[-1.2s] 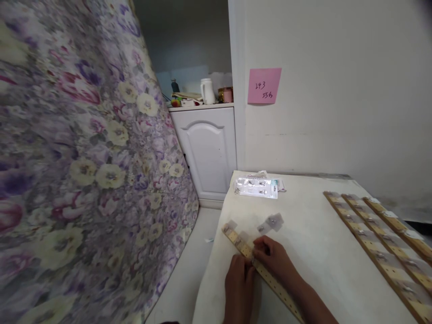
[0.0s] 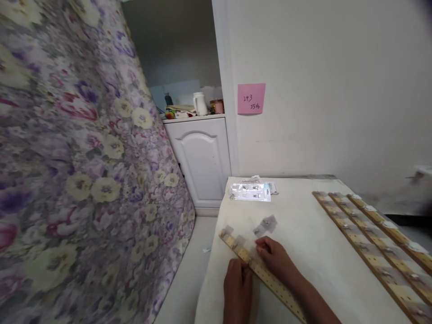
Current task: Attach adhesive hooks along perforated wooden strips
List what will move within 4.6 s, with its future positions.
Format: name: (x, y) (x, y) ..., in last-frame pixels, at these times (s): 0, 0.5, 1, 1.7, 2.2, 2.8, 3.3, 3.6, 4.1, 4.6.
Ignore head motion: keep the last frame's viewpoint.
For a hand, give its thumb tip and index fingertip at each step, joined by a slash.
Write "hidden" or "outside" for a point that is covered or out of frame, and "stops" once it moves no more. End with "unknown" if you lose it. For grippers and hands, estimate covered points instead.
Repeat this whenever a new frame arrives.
clear adhesive hook: (271, 223) (273, 223) (276, 228) (283, 247) (272, 287) (271, 292) (275, 277) (270, 273) stops
left hand: (248, 270)/(250, 272) (246, 272)/(248, 274) (245, 270)/(247, 271) (260, 275)/(260, 281) (267, 280)/(268, 293) (265, 281)/(263, 290) (271, 284)/(267, 292) (268, 278)/(266, 286) stops
right hand: (259, 248)/(256, 246) (275, 225)/(274, 226) (280, 224)/(280, 229) (286, 247)/(285, 253) (275, 281)/(269, 285) (284, 273)/(280, 267) (278, 268)/(272, 268) (274, 263)/(267, 263) stops

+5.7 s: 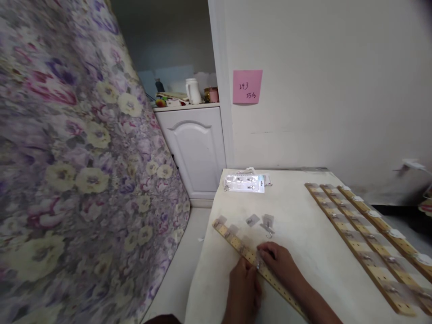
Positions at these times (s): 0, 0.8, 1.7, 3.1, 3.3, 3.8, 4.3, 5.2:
perforated wooden strip: (253, 259) (253, 259) (253, 259) (253, 261) (252, 260) (246, 247) (245, 247) (258, 259)
clear adhesive hook: (259, 260) (258, 261) (258, 260) (247, 242) stops
clear adhesive hook: (267, 229) (267, 229) (267, 229) (267, 229) (267, 229) (267, 229) (267, 229) (271, 245)
left hand: (256, 267)/(256, 273) (253, 267)/(255, 273) (253, 266)/(255, 272) (247, 264)/(251, 274) (244, 266)/(245, 278) (246, 267)/(246, 279) (246, 271)/(247, 279) (248, 269)/(250, 276)
right hand: (263, 252)/(258, 251) (265, 254)/(258, 248) (262, 260)/(256, 249) (291, 301)/(289, 284) (296, 309)/(289, 292) (280, 286)/(277, 281) (270, 280)/(270, 272) (275, 241)/(277, 245)

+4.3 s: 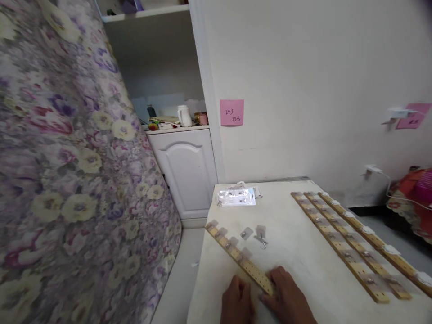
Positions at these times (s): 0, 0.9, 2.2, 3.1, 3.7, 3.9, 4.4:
perforated wooden strip: (242, 262) (257, 277) stops
clear adhesive hook: (261, 240) (266, 255) (260, 269) stops
left hand: (246, 286)/(247, 295) (246, 284)/(249, 291) (255, 285)/(257, 282) (256, 284)/(257, 279) (254, 285)/(259, 277) (254, 287)/(260, 277) (254, 290)/(259, 278)
right hand: (269, 293)/(268, 284) (269, 251)/(272, 255) (266, 265)/(262, 264) (266, 265)/(262, 265) (267, 265)/(261, 264) (264, 266)/(261, 265) (264, 269)/(262, 264)

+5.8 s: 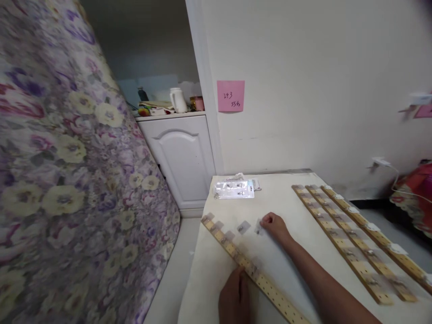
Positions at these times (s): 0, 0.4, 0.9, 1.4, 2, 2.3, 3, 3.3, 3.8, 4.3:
clear adhesive hook: (260, 227) (283, 272) (279, 287) (275, 285) stops
left hand: (245, 276)/(248, 269) (250, 289)/(254, 280) (270, 312)/(267, 293) (269, 310)/(269, 294) (268, 308)/(269, 294) (267, 308)/(272, 299) (266, 304)/(273, 298) (267, 305)/(267, 290) (266, 300)/(274, 295) (265, 299)/(275, 295)
right hand: (262, 223)/(265, 223) (286, 261)/(283, 257) (279, 276)/(277, 272) (280, 280)/(277, 275) (279, 278)/(276, 274) (281, 279)/(276, 275) stops

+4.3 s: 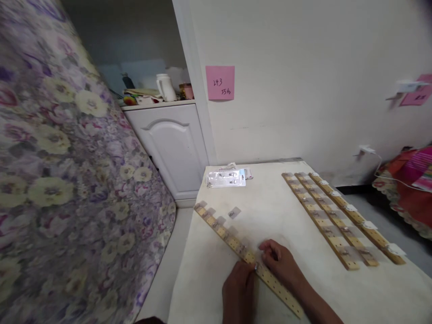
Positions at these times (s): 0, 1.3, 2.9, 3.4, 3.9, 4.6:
clear adhesive hook: (234, 212) (234, 212) (234, 212) (231, 214) (254, 220) (285, 292)
right hand: (266, 257)/(261, 252) (259, 262)/(260, 254) (260, 245)/(259, 244) (233, 215)/(229, 214) (253, 221)/(254, 224) (294, 308)/(290, 310)

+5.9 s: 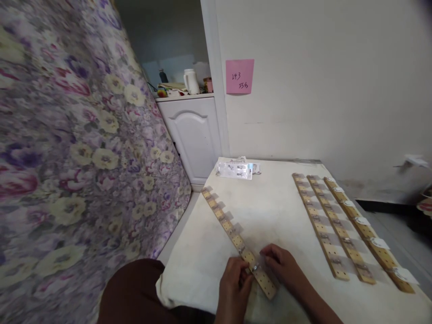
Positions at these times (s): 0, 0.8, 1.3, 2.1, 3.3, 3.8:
left hand: (250, 277)/(253, 270) (251, 278)/(255, 273) (251, 277)/(255, 274) (253, 276)/(261, 273) (247, 275)/(256, 272) (247, 276)/(257, 270)
right hand: (268, 259)/(262, 257) (266, 264)/(262, 259) (264, 266)/(262, 258) (263, 266)/(261, 259) (272, 259)/(270, 256) (271, 272)/(272, 276)

